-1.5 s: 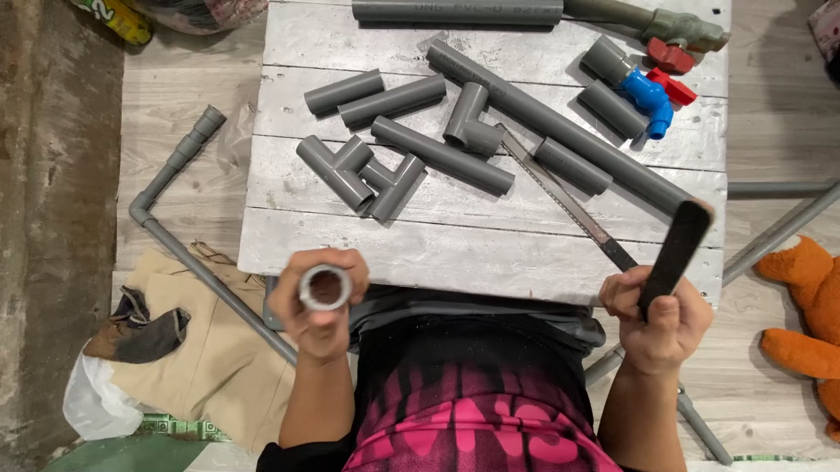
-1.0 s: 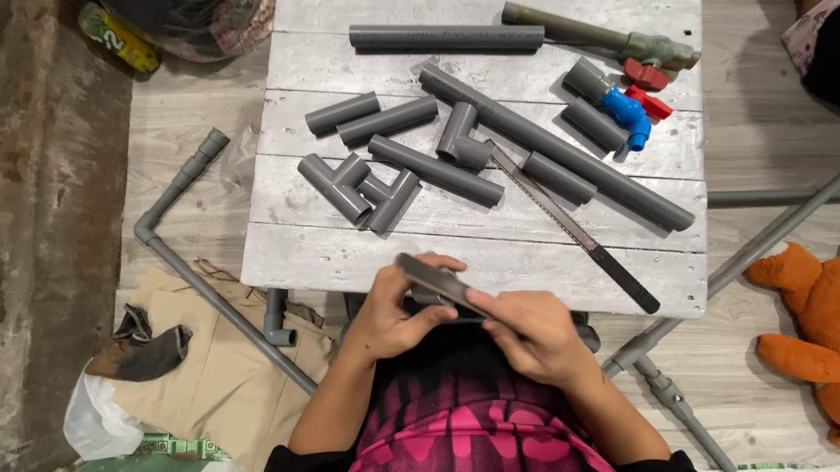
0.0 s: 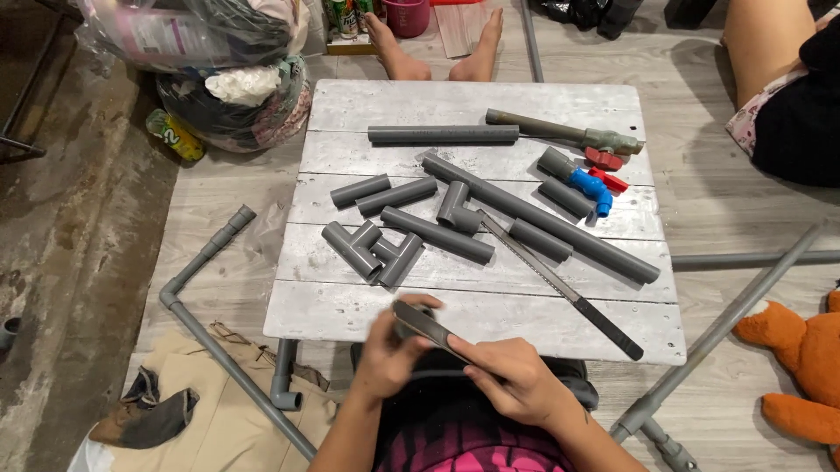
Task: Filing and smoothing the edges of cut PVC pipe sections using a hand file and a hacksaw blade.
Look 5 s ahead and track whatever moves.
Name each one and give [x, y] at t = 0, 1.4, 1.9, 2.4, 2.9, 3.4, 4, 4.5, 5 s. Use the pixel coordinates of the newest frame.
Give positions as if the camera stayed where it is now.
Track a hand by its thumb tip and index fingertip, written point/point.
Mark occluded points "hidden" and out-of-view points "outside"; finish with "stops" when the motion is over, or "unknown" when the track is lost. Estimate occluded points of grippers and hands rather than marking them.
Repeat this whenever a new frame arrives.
short gray PVC pipe piece: [409, 329] [413, 334] [441, 352] [439, 352] [414, 342] [431, 349] [411, 338] [437, 348] [407, 335]
left hand: [431, 339]/[441, 316] [429, 343]/[441, 314] [466, 370]/[474, 337] [455, 371]/[467, 334] [432, 362]/[447, 318] [447, 370]/[450, 332] [420, 356]/[432, 322] [450, 372]/[445, 339] [419, 356]/[428, 319]
right hand: [468, 369]/[450, 340] [476, 371]/[460, 340] [480, 372]/[466, 341] [477, 371]/[461, 342] [473, 373]/[457, 343] [476, 370]/[463, 346] [477, 368]/[462, 344] [483, 368]/[470, 343] [480, 369]/[463, 345]

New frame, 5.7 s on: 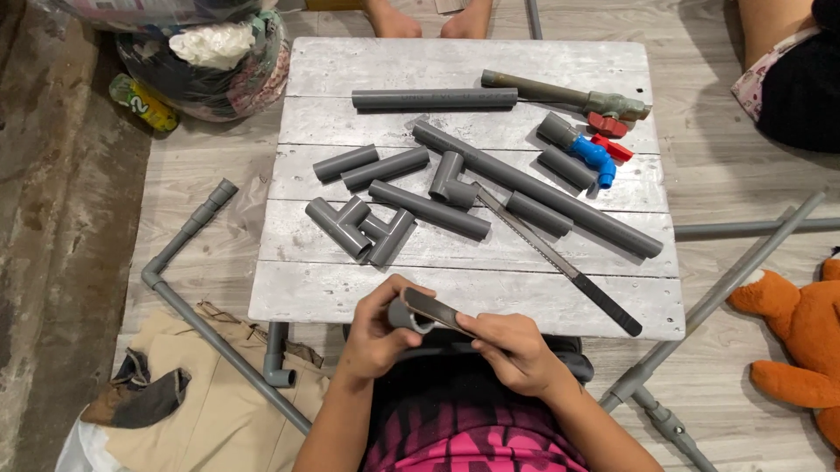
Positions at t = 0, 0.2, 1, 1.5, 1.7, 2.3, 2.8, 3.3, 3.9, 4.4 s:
short gray PVC pipe piece: [408, 315] [441, 326] [409, 290] [431, 302] [422, 298] [448, 319] [438, 315] [446, 315] [438, 299] [449, 300]
flat metal hand file: [454, 319] [459, 313] [483, 279] [468, 293] [464, 297] [457, 298] [457, 299] [460, 298] [439, 277] [443, 269]
left hand: [421, 339]/[428, 300] [457, 349]/[461, 304] [421, 299]/[423, 267] [445, 319]/[442, 288] [434, 315]/[429, 284] [468, 327]/[452, 316] [456, 323]/[447, 309] [472, 322]/[447, 322] [457, 306]/[435, 315] [467, 305]/[466, 287]
right hand: [476, 341]/[460, 317] [483, 336]/[468, 312] [514, 305]/[478, 283] [495, 320]/[475, 294] [490, 323]/[472, 298] [485, 323]/[466, 299] [486, 322]/[468, 301] [486, 328]/[471, 305] [486, 325]/[469, 301] [487, 320]/[468, 289]

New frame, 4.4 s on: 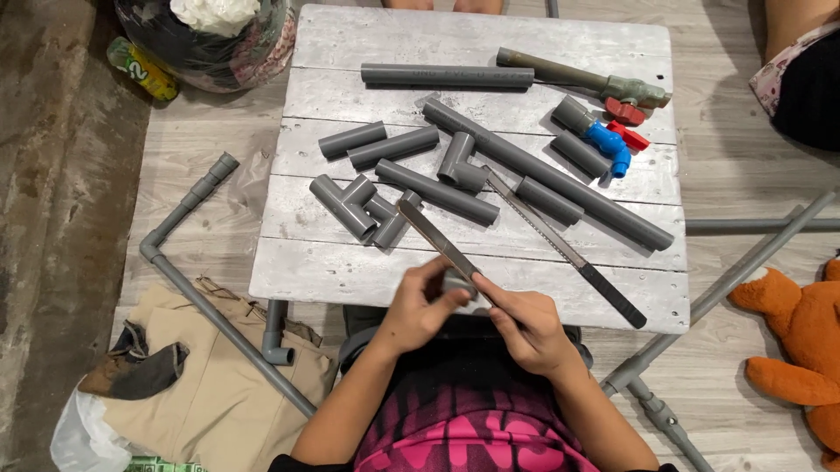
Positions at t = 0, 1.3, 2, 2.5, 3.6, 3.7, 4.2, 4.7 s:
short gray PVC pipe piece: [458, 287] [451, 259] [458, 257] [450, 250] [463, 273] [446, 263] [472, 276] [438, 262]
flat metal hand file: [454, 256] [466, 250] [470, 243] [473, 244] [469, 257] stops
left hand: [477, 293]/[476, 275] [473, 264]/[466, 232] [475, 261]/[476, 244] [467, 254]/[459, 226] [493, 283]/[478, 278] [472, 271]/[465, 267] [494, 287]/[489, 270] [464, 265]/[458, 248]
right hand: [496, 309]/[479, 277] [509, 285]/[481, 254] [507, 277]/[489, 254] [507, 283]/[492, 259] [498, 294]/[477, 265] stops

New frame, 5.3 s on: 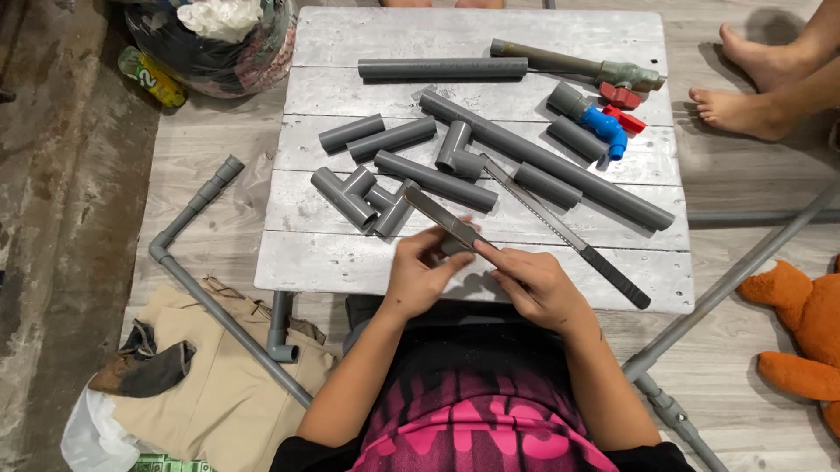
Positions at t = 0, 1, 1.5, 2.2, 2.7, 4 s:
left hand: [479, 257]/[474, 235] [483, 260]/[477, 235] [463, 246]/[458, 226] [482, 252]/[474, 236] [482, 260]/[476, 236] [485, 263]/[476, 228]

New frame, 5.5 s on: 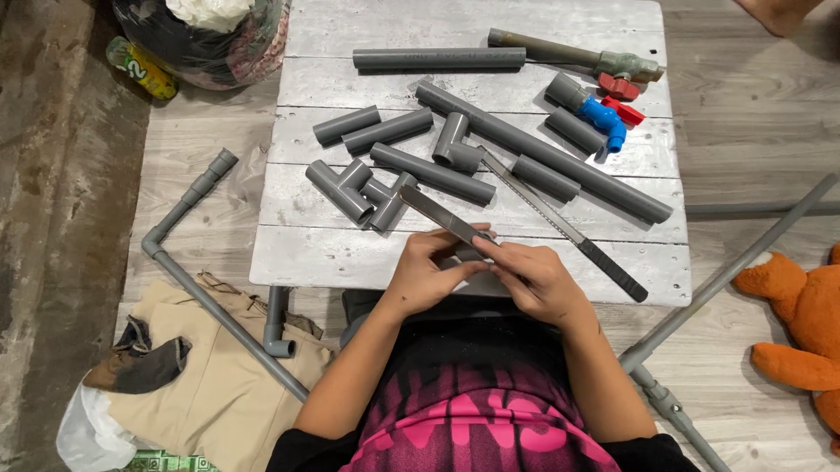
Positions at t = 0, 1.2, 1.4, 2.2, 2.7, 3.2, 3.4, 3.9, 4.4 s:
short gray PVC pipe piece: [471, 249] [454, 246] [456, 247] [461, 241] [458, 234] [470, 242] [455, 231] [467, 238] [448, 224]
flat metal hand file: [462, 229] [462, 230] [464, 233] [469, 220] stops
left hand: [494, 264]/[490, 237] [476, 256]/[476, 225] [475, 260]/[475, 224] [472, 261]/[461, 231] [475, 253]/[456, 224] [481, 259]/[471, 229] [468, 249]/[454, 221] [482, 254]/[463, 228] [467, 237]/[441, 215]
right hand: [492, 264]/[472, 239] [495, 264]/[473, 239] [497, 264]/[477, 240] [511, 251]/[490, 217] [510, 254]/[488, 222] [511, 253]/[490, 220] [510, 255]/[490, 220] [509, 255]/[492, 218] [504, 255]/[484, 218]

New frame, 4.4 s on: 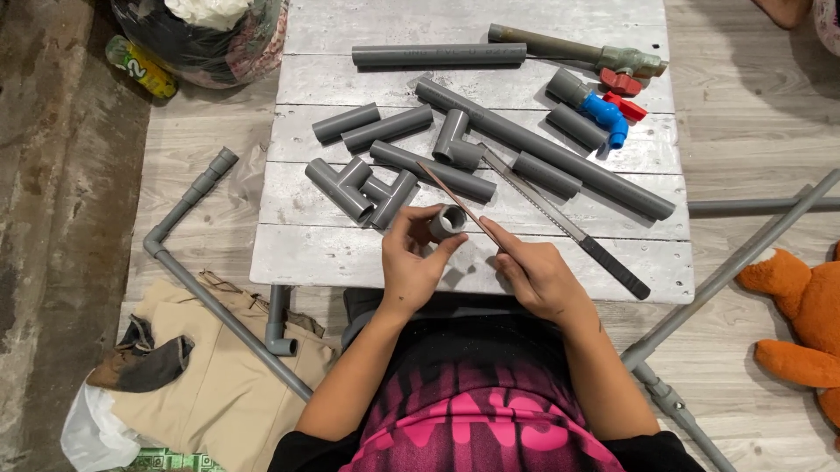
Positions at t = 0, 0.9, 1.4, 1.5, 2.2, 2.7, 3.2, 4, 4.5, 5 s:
short gray PVC pipe piece: [448, 222] [467, 238] [447, 224] [444, 223] [463, 239] [437, 229] [456, 234] [439, 234] [465, 250] [437, 235]
flat metal hand file: [470, 214] [473, 209] [467, 213] [466, 214] [468, 216] [463, 225] stops
left hand: [467, 235]/[441, 213] [486, 247]/[458, 226] [466, 233]/[436, 217] [466, 231]/[434, 217] [469, 241]/[475, 236] [427, 221]/[453, 219] [463, 238]/[468, 232] [457, 229]/[465, 243] [479, 252]/[471, 265] [446, 232]/[459, 239]
right hand: [505, 253]/[485, 216] [508, 255]/[490, 216] [506, 253]/[485, 217] [505, 253]/[484, 217] [509, 256]/[488, 221] [504, 260]/[481, 226] [500, 260]/[481, 226] [494, 257]/[476, 226] [490, 257]/[471, 227] [495, 255]/[477, 234]

